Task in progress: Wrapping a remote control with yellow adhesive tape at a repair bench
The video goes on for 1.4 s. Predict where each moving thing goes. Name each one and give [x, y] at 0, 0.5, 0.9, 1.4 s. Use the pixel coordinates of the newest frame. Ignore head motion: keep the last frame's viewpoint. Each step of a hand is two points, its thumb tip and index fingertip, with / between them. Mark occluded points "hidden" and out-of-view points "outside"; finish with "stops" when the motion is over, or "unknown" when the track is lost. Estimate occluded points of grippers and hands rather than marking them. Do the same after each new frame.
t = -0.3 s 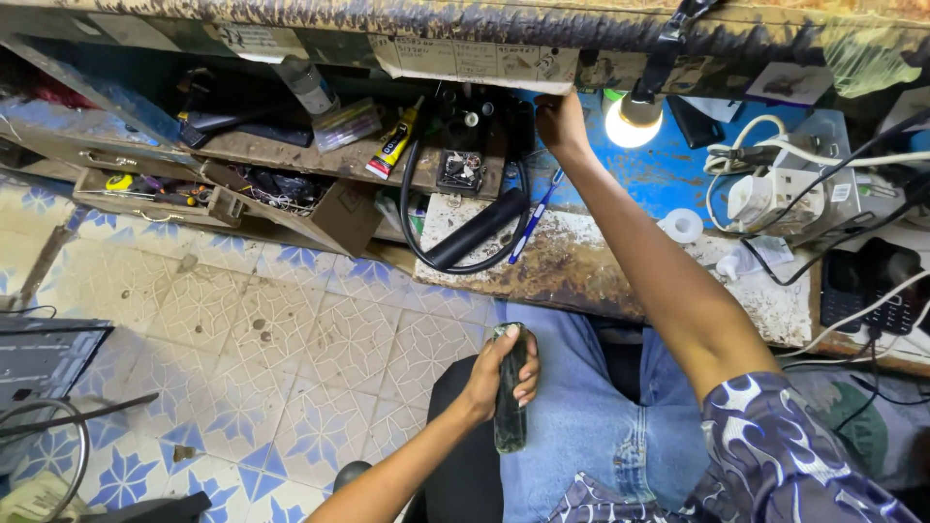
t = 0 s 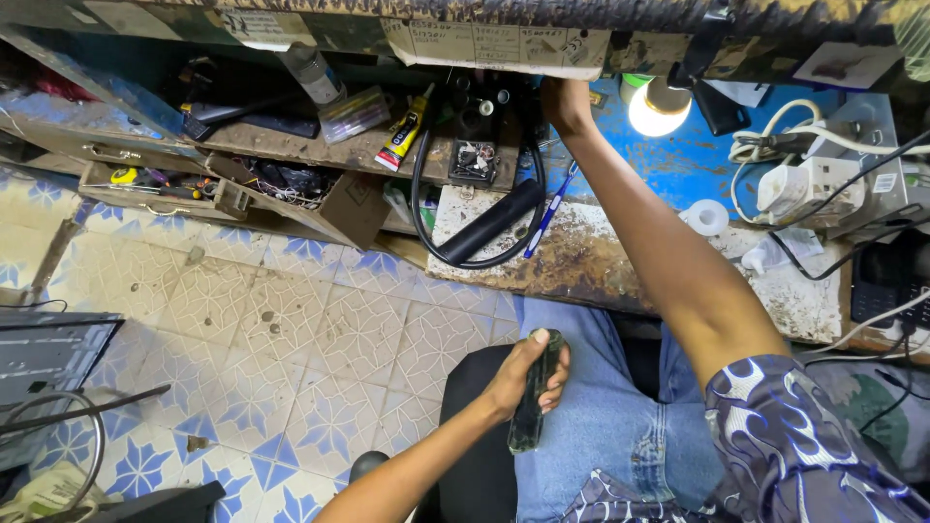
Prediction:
left hand: [546, 330]/[570, 360] [566, 351]/[568, 377] [574, 371]/[562, 388] [584, 395]/[552, 403]
right hand: [566, 67]/[544, 79] [553, 105]/[529, 114] [535, 138]/[509, 147] [464, 38]/[433, 47]

